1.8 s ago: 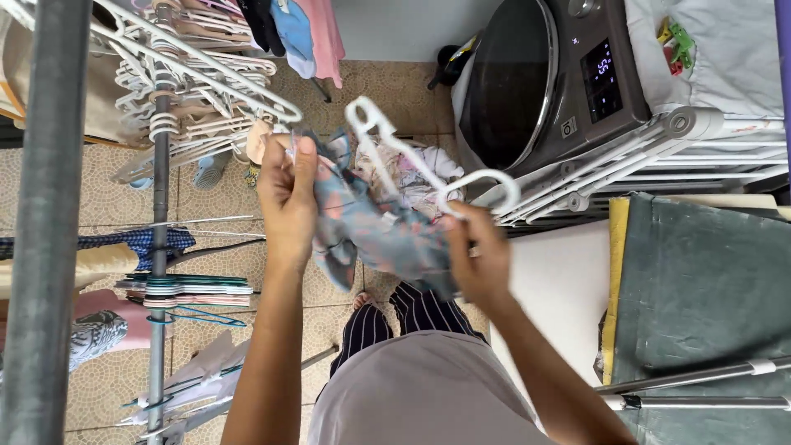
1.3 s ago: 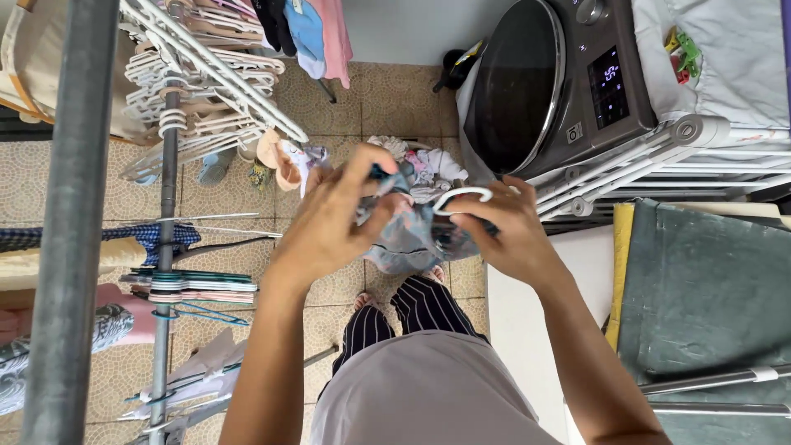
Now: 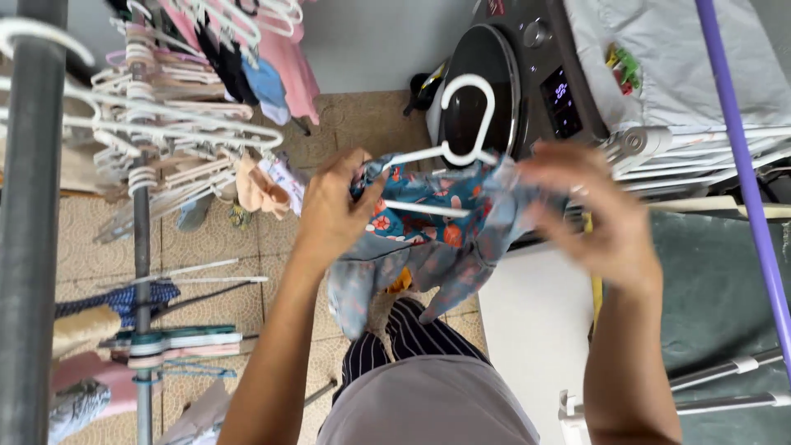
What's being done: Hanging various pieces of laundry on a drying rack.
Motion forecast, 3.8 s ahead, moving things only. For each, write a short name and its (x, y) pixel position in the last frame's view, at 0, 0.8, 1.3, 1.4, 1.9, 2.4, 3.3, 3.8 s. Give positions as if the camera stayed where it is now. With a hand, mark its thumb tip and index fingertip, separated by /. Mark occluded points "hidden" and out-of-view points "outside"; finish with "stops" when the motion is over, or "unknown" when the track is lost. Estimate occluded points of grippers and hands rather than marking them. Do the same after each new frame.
teal floral garment: (420, 229) (459, 136) (449, 86) (454, 87) (463, 95) (462, 121) (456, 110) (462, 117)
white plastic hanger: (433, 173) (472, 112) (447, 74) (449, 79) (467, 78) (464, 99) (454, 91) (462, 87)
left hand: (381, 179)/(366, 175) (397, 112)/(410, 137) (396, 100)/(411, 117) (400, 109)/(414, 126) (454, 147)/(450, 144) (444, 151)/(443, 158) (450, 135)/(448, 142) (458, 151)/(451, 149)
right hand: (522, 210)/(525, 176) (448, 191)/(450, 157) (422, 171)/(424, 153) (433, 167)/(443, 152) (470, 144)/(475, 129) (466, 160)/(473, 131) (432, 199)/(436, 182) (474, 157)/(478, 142)

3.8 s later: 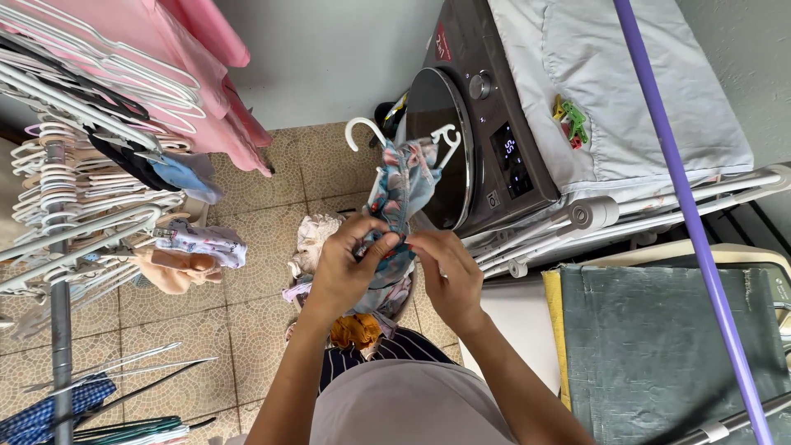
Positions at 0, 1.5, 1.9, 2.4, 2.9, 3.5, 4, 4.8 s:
teal floral garment: (398, 204) (404, 191) (392, 194) (419, 209) (423, 213) (437, 214) (445, 213) (449, 219)
white plastic hanger: (395, 173) (397, 168) (390, 157) (417, 181) (422, 186) (430, 187) (439, 190) (442, 193)
left hand: (396, 239)/(391, 235) (395, 260)/(396, 234) (403, 243)/(395, 230) (412, 251)/(407, 242) (410, 255)/(411, 253) (420, 271)/(415, 265) (424, 277)/(421, 267) (424, 269)/(423, 259)
right hand: (414, 245)/(414, 235) (415, 239)/(416, 229) (417, 242)/(418, 229) (428, 251)/(428, 248) (432, 261)/(439, 252) (435, 268)/(438, 262) (439, 265)/(438, 266) (443, 266)/(450, 257)

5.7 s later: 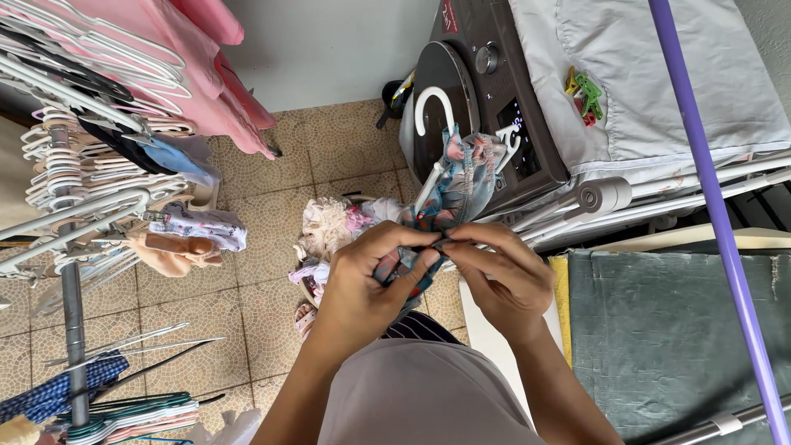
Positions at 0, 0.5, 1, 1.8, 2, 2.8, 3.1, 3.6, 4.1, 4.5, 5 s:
teal floral garment: (455, 195) (457, 198) (452, 198) (464, 216) (463, 218) (418, 227) (363, 279) (277, 338) (252, 405) (271, 418) (261, 401)
white plastic hanger: (447, 167) (448, 167) (446, 165) (469, 187) (464, 189) (407, 207) (348, 246) (244, 330) (224, 399) (257, 420) (229, 407)
left hand: (434, 259)/(433, 236) (430, 252)/(430, 249) (430, 253)/(431, 248) (431, 265)/(436, 262) (426, 269)/(429, 265) (391, 261)/(397, 256) (332, 323)/(324, 287) (195, 385)/(183, 361) outside/(168, 439) outside outside
right hand: (446, 252)/(451, 245) (451, 255)/(463, 247) (452, 256)/(462, 249) (456, 264)/(454, 261) (447, 276)/(448, 267) (405, 274)/(402, 274) (389, 270)/(389, 215) (318, 289)/(297, 289) (294, 349)/(272, 354) (308, 398)/(297, 392) (272, 387)/(268, 389)

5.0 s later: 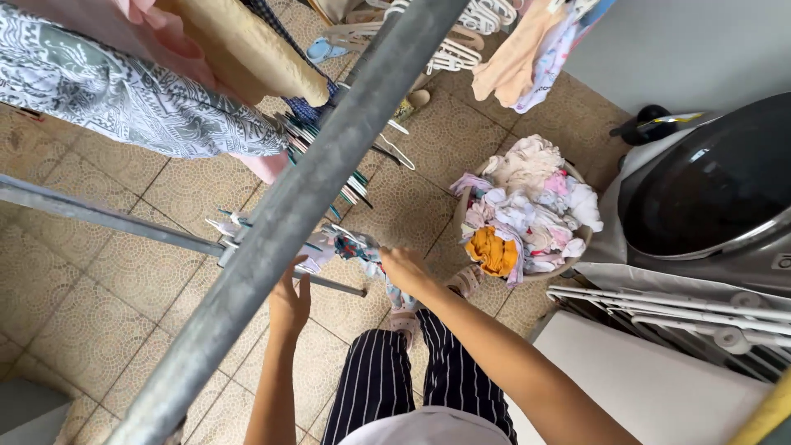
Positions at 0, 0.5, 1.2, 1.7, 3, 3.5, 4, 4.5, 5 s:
teal floral garment: (368, 257) (278, 199) (331, 245) stops
white plastic hanger: (352, 239) (266, 194) hidden hidden hidden hidden hidden hidden hidden
small white shirt: (519, 210) (519, 210) (519, 210) (556, 219) outside outside outside outside outside
left hand: (307, 274)/(301, 256) (341, 295)/(337, 279) (457, 283)/(462, 276) (490, 276)/(487, 272) (709, 292)/(694, 291) outside outside outside (745, 244)/(789, 222)
right hand: (392, 256)/(386, 254) (300, 230)/(297, 215) (517, 250)/(535, 232) (574, 235)/(576, 229) outside outside outside outside outside

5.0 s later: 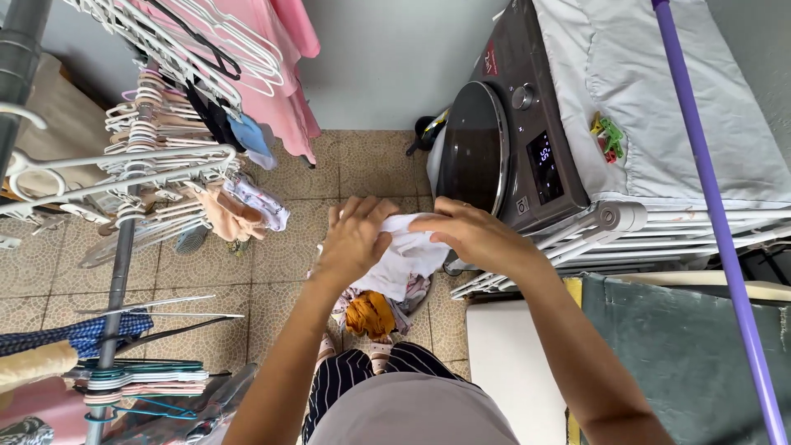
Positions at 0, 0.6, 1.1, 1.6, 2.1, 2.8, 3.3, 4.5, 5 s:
small white shirt: (402, 253) (410, 205) (390, 270) (364, 254) (317, 268) (281, 346) (298, 362) hidden hidden
thin white hanger: (171, 308) (171, 308) (171, 308) (171, 308) (171, 308) (207, 299) (201, 298) (141, 304) (117, 302)
left hand: (390, 234)/(395, 209) (350, 162)/(344, 125) (338, 215)/(353, 203) (311, 256)/(328, 253) (282, 311)/(286, 260) (286, 380)/(275, 345) (283, 392)/(270, 367) unknown
right hand: (432, 240)/(415, 228) (503, 164)/(500, 164) (474, 215)/(460, 206) (416, 232)/(406, 222) (359, 256)/(343, 242) (247, 296)/(236, 291) (239, 318)/(221, 319) (211, 285)/(205, 282) (222, 270)/(217, 270)

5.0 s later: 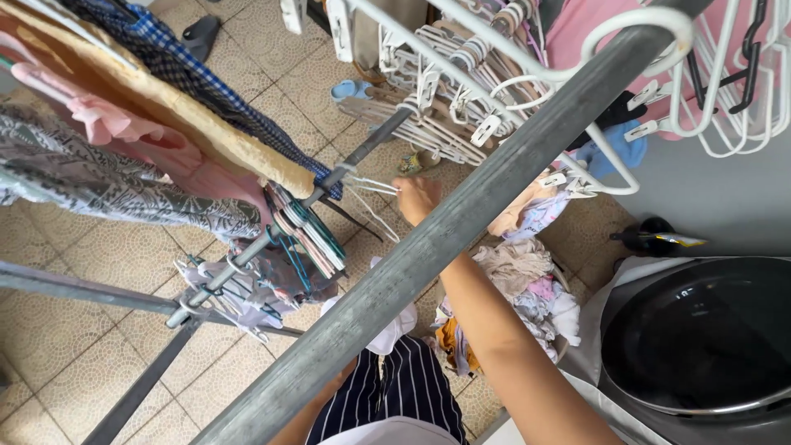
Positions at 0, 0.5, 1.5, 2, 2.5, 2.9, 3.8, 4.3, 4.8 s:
small white shirt: hidden (384, 344) (359, 313) (495, 319) (745, 390) (725, 350) outside (759, 438) (723, 417)
blue plastic hanger: hidden hidden (434, 276) (540, 306) (744, 345) outside outside outside outside
thin white hanger: (371, 198) (661, 370) stops
right hand: (398, 189)/(395, 185) (334, 238)/(334, 224) (485, 309)/(480, 298) (582, 343)/(579, 331) outside/(762, 358) (717, 399)/(727, 370) outside outside outside

